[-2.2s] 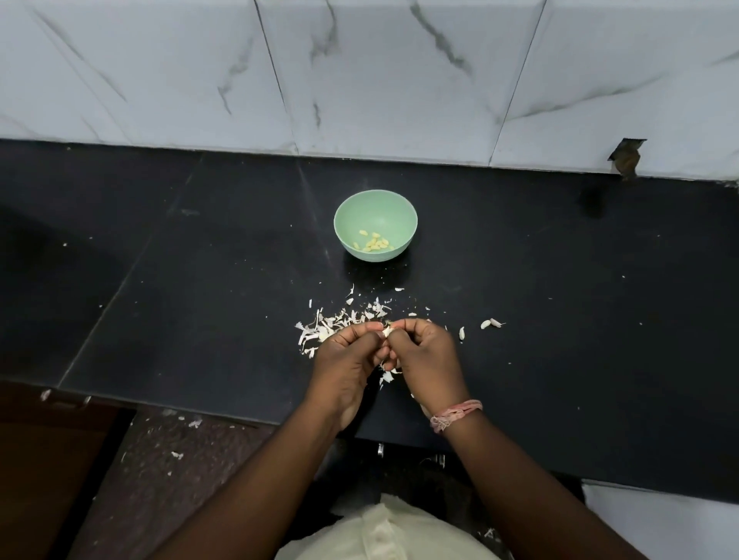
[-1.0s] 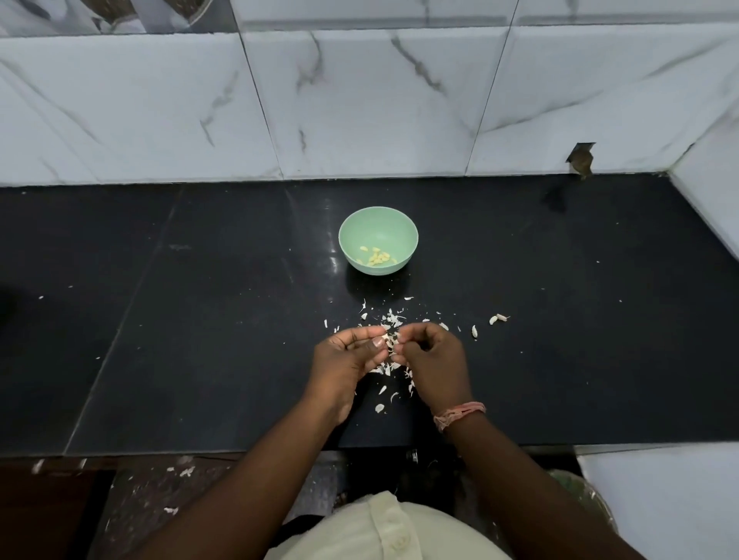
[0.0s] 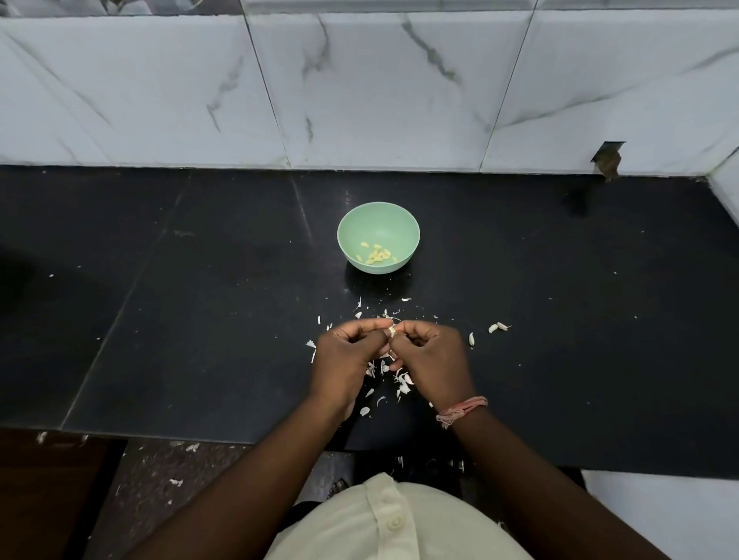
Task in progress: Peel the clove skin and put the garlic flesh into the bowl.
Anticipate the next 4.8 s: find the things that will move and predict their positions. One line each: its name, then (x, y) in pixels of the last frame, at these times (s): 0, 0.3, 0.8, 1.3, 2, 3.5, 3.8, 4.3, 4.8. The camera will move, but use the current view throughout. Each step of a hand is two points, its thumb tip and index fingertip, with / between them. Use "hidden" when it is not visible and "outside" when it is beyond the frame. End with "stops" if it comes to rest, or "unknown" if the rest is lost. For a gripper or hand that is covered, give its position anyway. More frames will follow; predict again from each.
small garlic clove: (391, 330) (393, 327) (387, 325) (382, 324) (391, 322) (404, 261) (390, 251) hidden hidden
left hand: (387, 335)/(391, 324) (390, 332)/(394, 324) (388, 328)/(388, 320) (380, 330)/(382, 317) (384, 325)/(381, 314) (384, 299)/(375, 291) (375, 289)/(378, 284) (364, 284)/(380, 292) (385, 282)/(422, 312)
right hand: (399, 339)/(386, 341) (397, 334)/(392, 345) (390, 329)/(390, 330) (417, 326)/(405, 321) (396, 324)/(399, 296) (404, 266)/(411, 254) (391, 254)/(405, 244) (387, 302)/(364, 290) (384, 324)/(383, 303)

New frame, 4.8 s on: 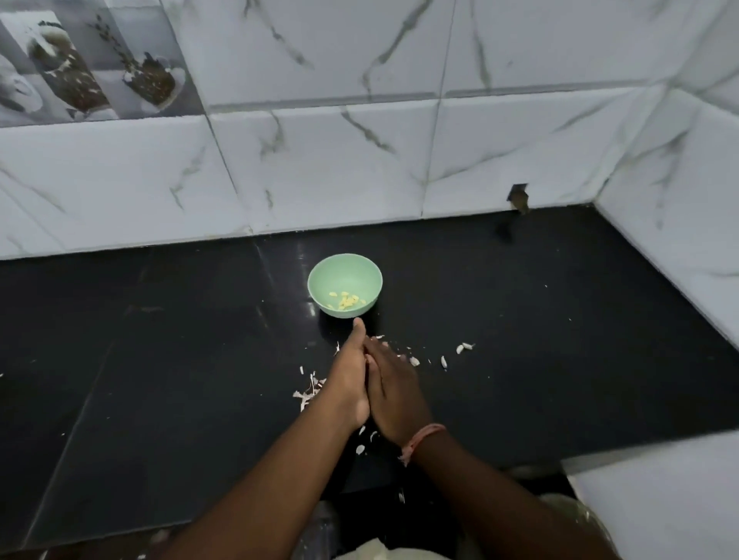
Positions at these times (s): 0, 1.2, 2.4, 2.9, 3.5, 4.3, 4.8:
small garlic clove: (460, 349) (401, 369) (382, 361) (380, 358) (383, 359) (378, 358) (378, 351)
left hand: (361, 321)/(398, 342) (400, 374)/(402, 370) (379, 366)/(382, 364) (377, 364)/(383, 364) (367, 375)/(368, 376) (374, 366)/(378, 360) (375, 361)/(379, 353)
right hand: (367, 358)/(361, 341) (406, 372)/(404, 366) (391, 365)/(384, 360) (389, 363)/(381, 359) (384, 364)/(381, 358) (385, 361)/(378, 359) (384, 356)/(377, 356)

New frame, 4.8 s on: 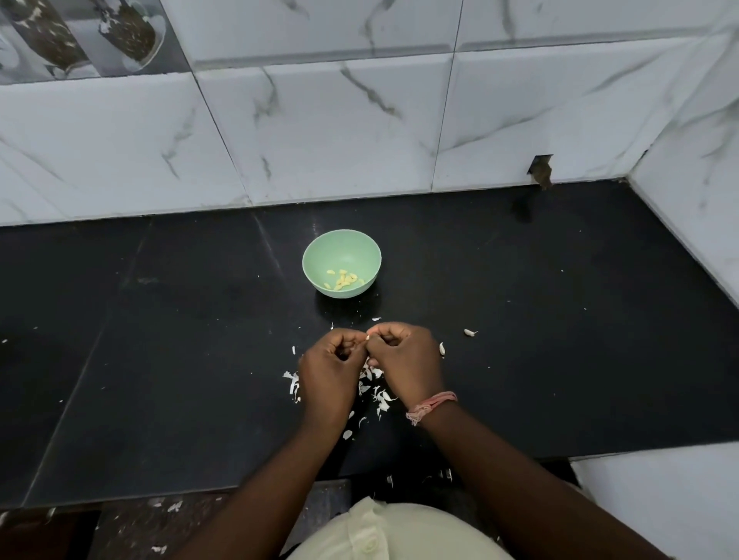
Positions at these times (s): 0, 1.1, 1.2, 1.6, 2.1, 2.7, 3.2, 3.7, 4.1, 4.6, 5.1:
small garlic clove: (367, 337) (379, 332) (376, 332) (371, 335) (363, 328) (370, 334) (377, 357) (367, 346) (371, 344) (374, 335) (364, 336)
left hand: (364, 347)/(368, 340) (374, 341)/(379, 332) (374, 339)/(376, 332) (367, 341)/(373, 329) (358, 334)/(367, 327) (367, 339)/(365, 329) (371, 364)/(381, 366) (361, 353)/(369, 349) (367, 355)/(375, 344) (372, 345)/(378, 339) (360, 340)/(365, 330)
right hand: (374, 342)/(365, 343) (383, 338)/(377, 349) (381, 338)/(375, 347) (374, 340)/(373, 344) (392, 336)/(377, 338) (376, 339)/(376, 341) (379, 362)/(381, 372) (373, 354)/(362, 354) (376, 347)/(369, 348) (384, 338)/(377, 341) (396, 338)/(381, 337)

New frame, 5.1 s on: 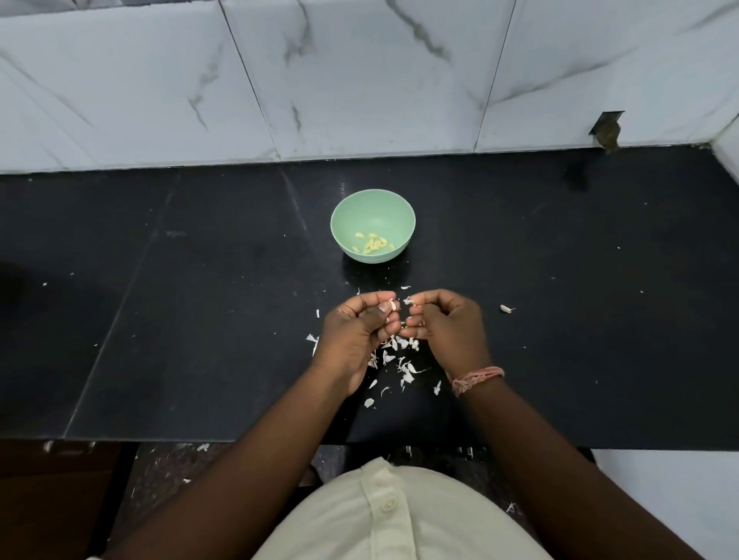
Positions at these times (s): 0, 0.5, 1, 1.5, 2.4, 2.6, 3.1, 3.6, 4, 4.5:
right hand: (427, 309)/(411, 307) (413, 309)/(400, 305) (397, 308)/(389, 311) (400, 307)/(392, 316) (405, 308)/(398, 312) (404, 309)/(402, 318) (423, 314)/(404, 309) (407, 303)/(397, 298) (407, 280)/(412, 313) (393, 301)/(387, 304)

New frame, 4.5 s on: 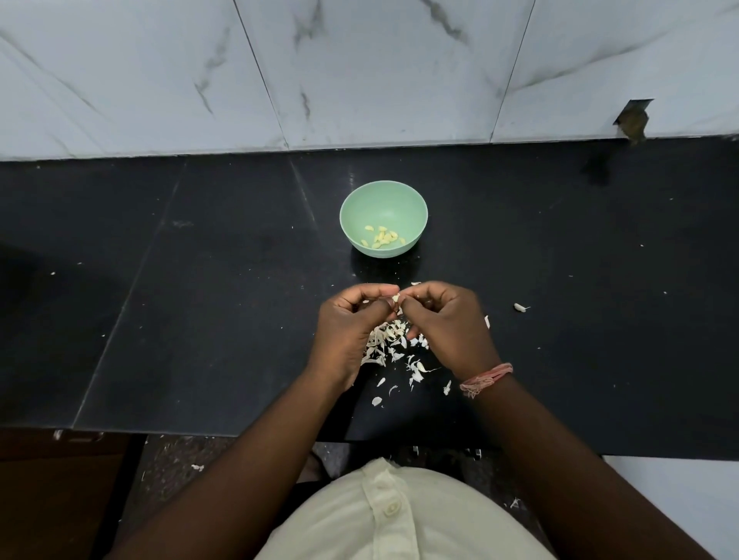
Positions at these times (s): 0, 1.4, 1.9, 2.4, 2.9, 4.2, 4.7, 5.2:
right hand: (404, 299)/(398, 302) (410, 302)/(406, 306) (425, 285)/(427, 315) (402, 298)/(394, 297) (402, 301)/(401, 308) (403, 299)/(393, 304) (420, 295)/(407, 289) (401, 296)/(406, 270)

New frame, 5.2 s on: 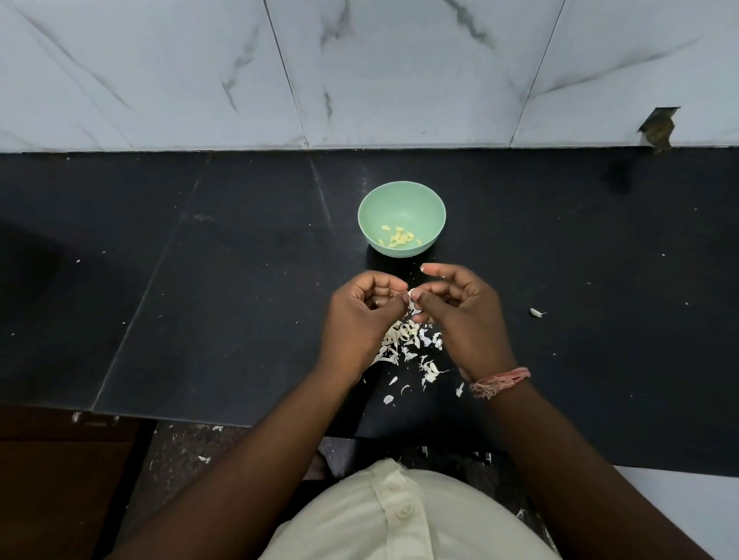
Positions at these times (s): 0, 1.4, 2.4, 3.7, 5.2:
small garlic clove: (410, 294) (412, 287) (411, 280) (411, 278) (406, 265)
left hand: (406, 298)/(402, 289) (409, 296)/(412, 282) (403, 284)/(411, 275) (404, 281)/(409, 270) (398, 269)/(408, 265)
right hand: (418, 295)/(424, 269) (418, 289)/(425, 261) (425, 272)/(425, 260) (410, 284)/(417, 252) (424, 258)/(428, 248)

